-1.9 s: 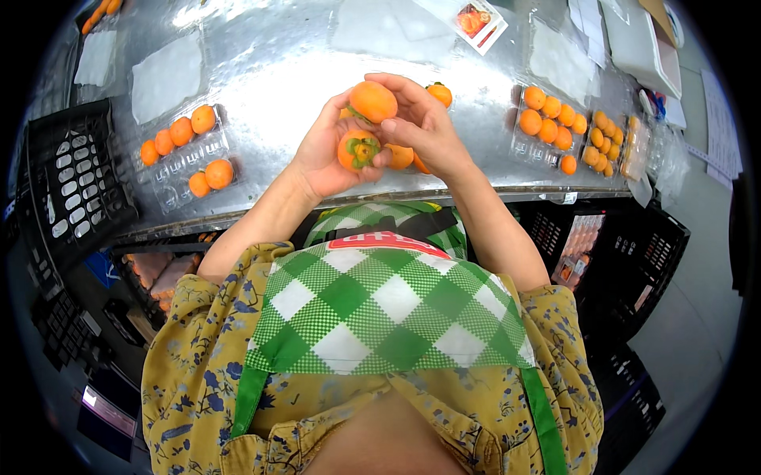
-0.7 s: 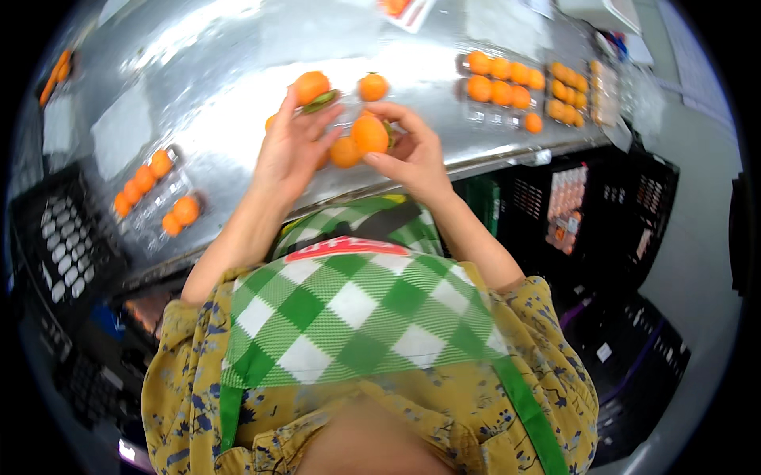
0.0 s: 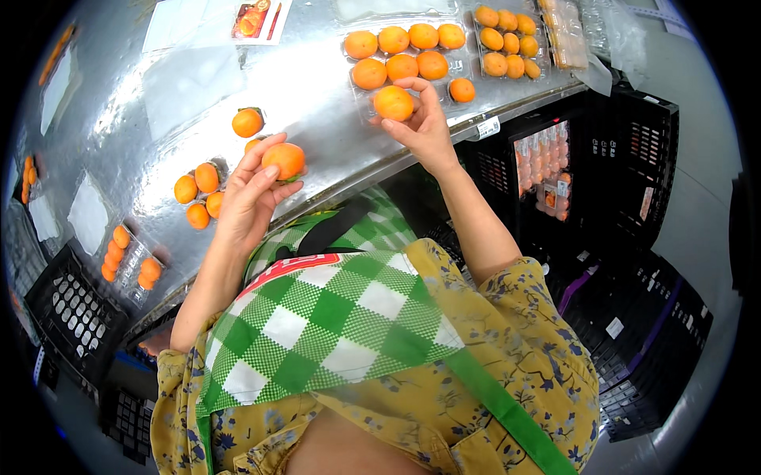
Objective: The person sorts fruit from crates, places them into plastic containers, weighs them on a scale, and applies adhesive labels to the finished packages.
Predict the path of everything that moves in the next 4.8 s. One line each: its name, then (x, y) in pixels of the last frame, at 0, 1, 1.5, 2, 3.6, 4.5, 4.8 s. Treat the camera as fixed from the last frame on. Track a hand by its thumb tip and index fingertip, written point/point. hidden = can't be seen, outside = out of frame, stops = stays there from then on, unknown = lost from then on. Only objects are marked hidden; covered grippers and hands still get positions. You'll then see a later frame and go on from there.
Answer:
orange persimmon: (394, 103) (375, 106) stops
large orange persimmon: (283, 162) (290, 148) (253, 177) (225, 193) (150, 270) (139, 250) (139, 247)
left hand: (273, 165)/(283, 139) (279, 157)/(276, 121) (221, 173)/(254, 147) (207, 191)/(240, 173) (158, 278)/(144, 250) (148, 251)/(129, 244) (147, 252)/(130, 242)
right hand: (384, 123)/(394, 87) (377, 119)/(383, 93) (271, 196)/(242, 152) (240, 208)/(223, 175) (200, 256)/(164, 236) (231, 191)/(219, 172) (239, 175)/(224, 157)

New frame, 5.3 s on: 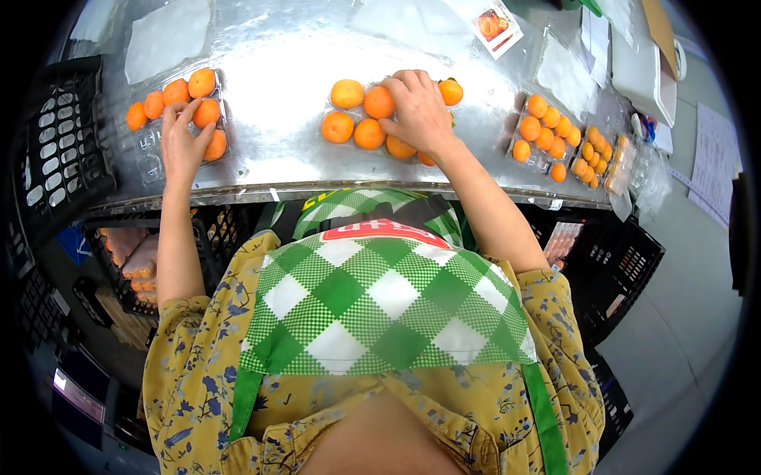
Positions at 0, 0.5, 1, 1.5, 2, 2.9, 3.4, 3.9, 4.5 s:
orange persimmon: (379, 102) (371, 108) (351, 114) (358, 117) (374, 114) hidden hidden hidden hidden
small persimmon with green leaves: (448, 91) (448, 91) (448, 91) (448, 91) (448, 91) (448, 91) (445, 91) (446, 91) (428, 98)
left hand: (208, 124)/(199, 100) (358, 147)/(340, 87) (365, 137)/(343, 86) (323, 95)/(380, 106) (347, 97)/(386, 112) unknown
right hand: (390, 117)/(387, 87) (398, 103)/(356, 102) (389, 115)/(381, 95) (360, 150)/(361, 82) (383, 128)/(363, 87) (462, 106)/(470, 93) (441, 103)/(456, 83) (444, 100)/(456, 84) (434, 111)/(437, 84)

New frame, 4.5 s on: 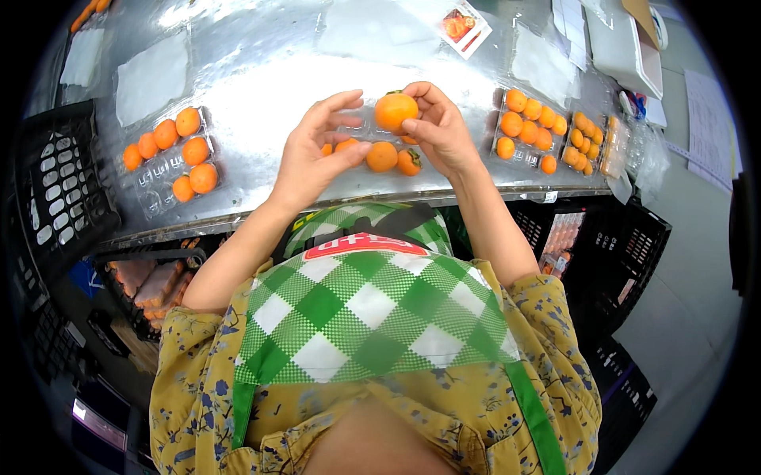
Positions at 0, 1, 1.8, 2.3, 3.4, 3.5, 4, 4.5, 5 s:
small persimmon with green leaves: (396, 112) (349, 128) (360, 137) (357, 140) (271, 175) (269, 177) (286, 159) (298, 184) (341, 191)
yellow-orange persimmon: (321, 114) (321, 114) (321, 114) (321, 114) (326, 116) (322, 116) (321, 118) (311, 142) (364, 146)
left hand: (367, 146)/(361, 99) (339, 139)/(355, 109) (355, 146)/(359, 109) (350, 145)/(359, 113) (273, 158)/(282, 154) (271, 156)/(278, 158) (318, 155)/(298, 112) (283, 125)/(335, 133) (335, 123)/(378, 151)
right hand: (403, 124)/(404, 96) (366, 128)/(366, 106) (371, 154)/(361, 118) (363, 159)/(357, 122) (336, 128)/(339, 107) (334, 129)/(339, 107) (318, 138)/(334, 108) (335, 161)/(329, 110) (367, 171)/(357, 123)

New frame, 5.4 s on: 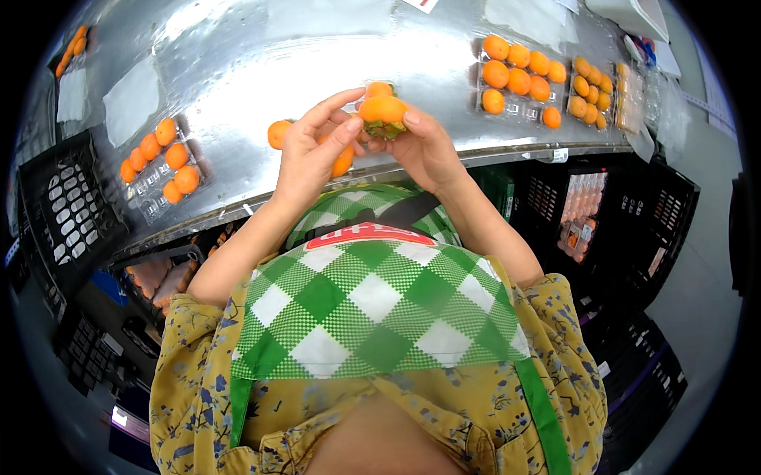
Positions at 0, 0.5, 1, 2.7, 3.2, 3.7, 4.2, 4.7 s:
small persimmon with green leaves: (339, 159) (382, 153) (394, 156) (224, 161) hidden hidden hidden hidden
yellow-orange persimmon: (383, 114) (442, 127) (439, 130) (511, 106) stops
left hand: (357, 122)/(364, 96) (407, 127)/(412, 105) (406, 116)/(423, 128) (213, 170)/(231, 132) unknown
right hand: (408, 109)/(369, 110) (464, 132)/(418, 115) (441, 159)/(458, 116) (510, 112)/(519, 83) (360, 103)/(346, 76) (330, 132)/(322, 118) (298, 156)/(293, 119) (295, 152)/(287, 122)

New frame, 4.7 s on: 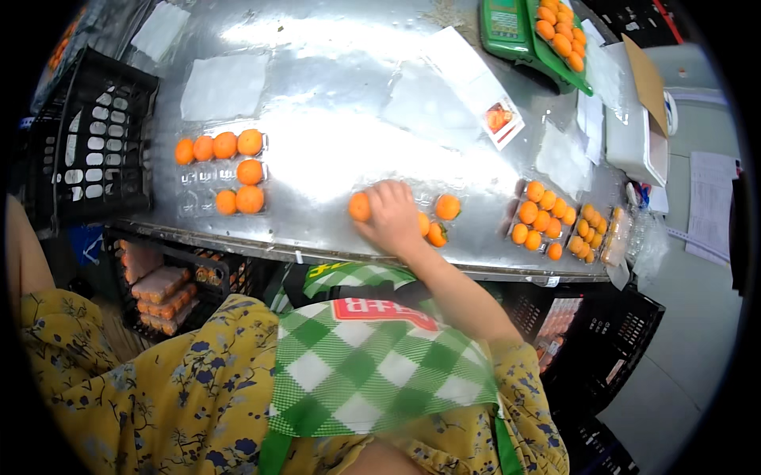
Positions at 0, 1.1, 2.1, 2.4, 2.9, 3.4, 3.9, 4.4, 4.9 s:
orange persimmon: (360, 207) (412, 203) (353, 207) (355, 208) (346, 208) (347, 202) (370, 224) (359, 220) (265, 197)
left hand: (210, 178)/(203, 156) (226, 130)/(247, 99) (333, 191)/(372, 194) (348, 206)/(359, 192) (357, 223)/(348, 190) (339, 213)/(349, 186) (363, 246)/(368, 199) (353, 233)/(359, 197) (278, 216)/(272, 175)
right hand: (360, 222)/(367, 194) (426, 206)/(394, 194) (354, 236)/(358, 183) (358, 228)/(361, 186) (358, 230)/(362, 186) (391, 232)/(400, 198) (396, 211)/(365, 219) (363, 239)/(368, 197) (395, 229)/(397, 197)

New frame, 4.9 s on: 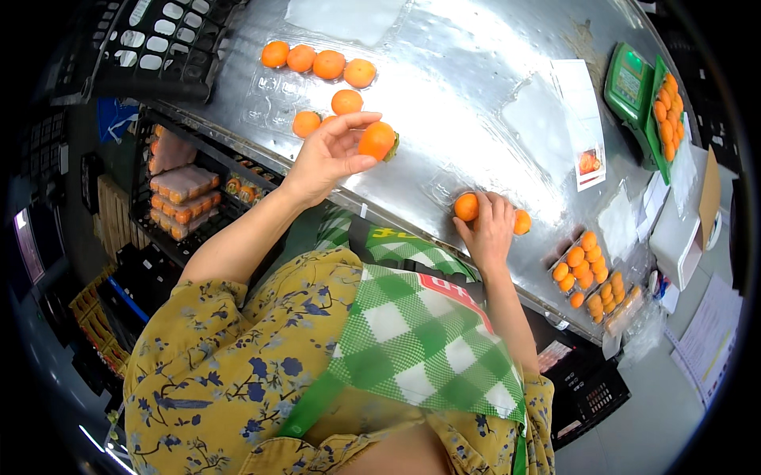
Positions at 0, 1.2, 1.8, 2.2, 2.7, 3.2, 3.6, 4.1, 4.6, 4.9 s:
orange persimmon: (378, 141) (561, 301) (587, 313) (581, 298) (588, 302) stops
persimmon with green leaves: (520, 222) (520, 222) (520, 222) (520, 222) (520, 222) (520, 220) (546, 247) (541, 248) (532, 244) (538, 259)
left hand: (376, 166)/(380, 119) (510, 274)/(519, 253) (539, 275)/(534, 263) (497, 211)/(496, 199) (458, 211)/(475, 189) (457, 221)/(477, 197) (510, 258)/(536, 227) (522, 254)/(545, 225) (520, 215)/(530, 237) (525, 223)/(533, 253)
right hand: (463, 221)/(481, 193) (523, 300)/(534, 268) (552, 308)/(565, 294) (561, 289)/(574, 292) (564, 279)/(579, 278) (511, 229)/(526, 208) (556, 253)/(534, 229) (547, 258)/(525, 244) (525, 274)/(556, 236) (520, 277)/(548, 240)

